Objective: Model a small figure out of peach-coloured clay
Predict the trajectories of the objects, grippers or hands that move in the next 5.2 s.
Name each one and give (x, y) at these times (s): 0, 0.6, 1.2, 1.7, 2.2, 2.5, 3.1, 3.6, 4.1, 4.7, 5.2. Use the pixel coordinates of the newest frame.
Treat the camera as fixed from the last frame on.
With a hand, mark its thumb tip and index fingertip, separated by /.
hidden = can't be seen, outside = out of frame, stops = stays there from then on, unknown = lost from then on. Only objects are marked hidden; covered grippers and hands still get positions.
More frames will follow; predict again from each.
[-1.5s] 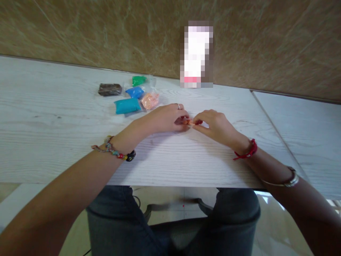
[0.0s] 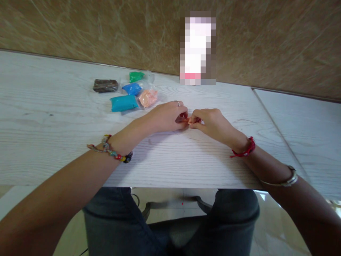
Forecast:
left hand: (187, 124)/(185, 121) (189, 124)/(185, 120) (188, 122)/(186, 120) (188, 121)/(185, 119) (187, 122)/(186, 119) (188, 122)/(186, 119) (188, 122)/(187, 119) (184, 120)/(186, 116) (181, 123)/(179, 120) (182, 123)/(182, 126) (181, 123)/(181, 129)
right hand: (192, 125)/(191, 125) (192, 123)/(191, 122) (193, 123)/(191, 122) (193, 121)/(192, 122) (197, 120)/(194, 122) (201, 117)/(198, 119) (191, 125)/(190, 118) (194, 126)/(192, 123) (192, 125)/(191, 126) (193, 125)/(187, 124) (190, 126)/(187, 127)

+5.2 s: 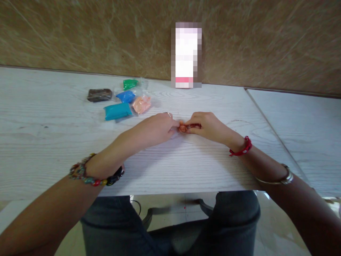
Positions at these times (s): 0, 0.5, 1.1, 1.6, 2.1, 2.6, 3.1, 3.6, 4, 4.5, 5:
right hand: (185, 130)/(182, 131) (186, 131)/(182, 129) (185, 130)/(184, 130) (193, 117)/(190, 121) (192, 120)/(188, 124) (188, 126)/(186, 127) (186, 128)/(183, 129) (186, 128)/(183, 129) (186, 128)/(184, 129) (193, 121)/(189, 122) (184, 122)/(177, 115)

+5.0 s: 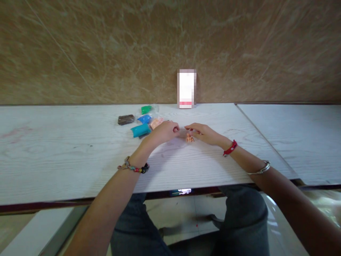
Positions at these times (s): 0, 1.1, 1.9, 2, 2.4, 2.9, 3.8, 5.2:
left hand: (177, 133)/(178, 133) (161, 120)/(157, 116) (178, 129)/(179, 126) (179, 132)/(181, 130) (179, 132)/(181, 128) (159, 125)/(152, 122) (160, 125)/(155, 126) (181, 130)/(180, 126)
right hand: (190, 133)/(184, 129) (180, 122)/(176, 122) (194, 128)/(193, 125) (194, 129)/(192, 127) (192, 134)/(193, 133) (173, 115)/(171, 114) (160, 120)/(158, 120) (193, 133)/(193, 131)

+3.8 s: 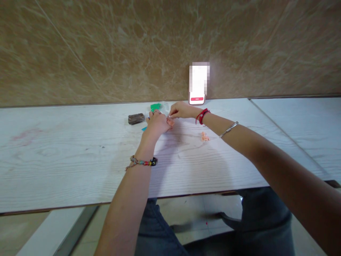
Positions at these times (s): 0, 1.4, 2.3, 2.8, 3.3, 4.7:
left hand: (172, 123)/(167, 124) (196, 128)/(194, 124) (196, 131)/(196, 128) (206, 128)/(204, 125) (177, 125)/(170, 117) (175, 125)/(170, 123)
right hand: (171, 118)/(169, 118) (210, 130)/(208, 128) (211, 129)/(214, 131) (210, 124)/(216, 124) (201, 121)/(200, 119) (179, 114)/(179, 118)

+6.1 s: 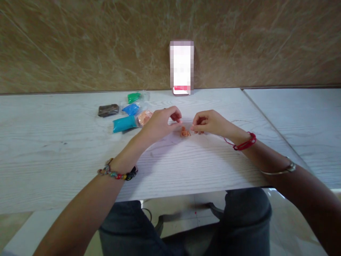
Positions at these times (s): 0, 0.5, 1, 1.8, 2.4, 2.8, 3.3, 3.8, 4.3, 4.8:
tiny piece of peach clay: (181, 122) (189, 124) (193, 118) (196, 123) (196, 123) (195, 124) (198, 128) (200, 132) (198, 131) (192, 128)
left hand: (181, 124)/(179, 121) (187, 125)/(184, 119) (177, 112)/(176, 107) (174, 117)/(172, 111) (174, 118)/(172, 112) (174, 118)/(173, 112) (173, 119)/(173, 112) (173, 119)/(172, 114) (172, 119)/(173, 115) (189, 125)/(188, 126)
right hand: (189, 130)/(195, 128) (187, 126)/(186, 124) (193, 120)/(190, 120) (200, 129)/(195, 128) (199, 143)/(195, 127) (200, 142)/(194, 125) (204, 146)/(197, 129) (204, 152)/(195, 133) (202, 129)/(200, 130) (193, 128)/(193, 126)

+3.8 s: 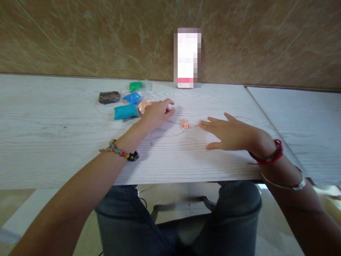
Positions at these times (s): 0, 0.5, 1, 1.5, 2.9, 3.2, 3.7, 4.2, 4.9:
tiny piece of peach clay: (200, 125) (198, 125) (193, 120) (191, 116) (188, 128) (188, 127) (189, 128) hidden hidden
left hand: (174, 111)/(174, 106) (173, 111)/(174, 107) (189, 118)/(189, 119) (189, 117)/(189, 121) (175, 113)/(179, 110) (181, 121)/(188, 119) (183, 122)/(186, 121) (184, 125)/(187, 125) (183, 124)/(187, 125)
right hand: (202, 145)/(195, 126) (202, 122)/(199, 124) (194, 121)/(194, 119) (192, 116)/(190, 119) (188, 128)/(188, 129) (190, 127)/(188, 128) (188, 129)/(191, 129) (194, 128)/(192, 131) (189, 127)/(190, 128)

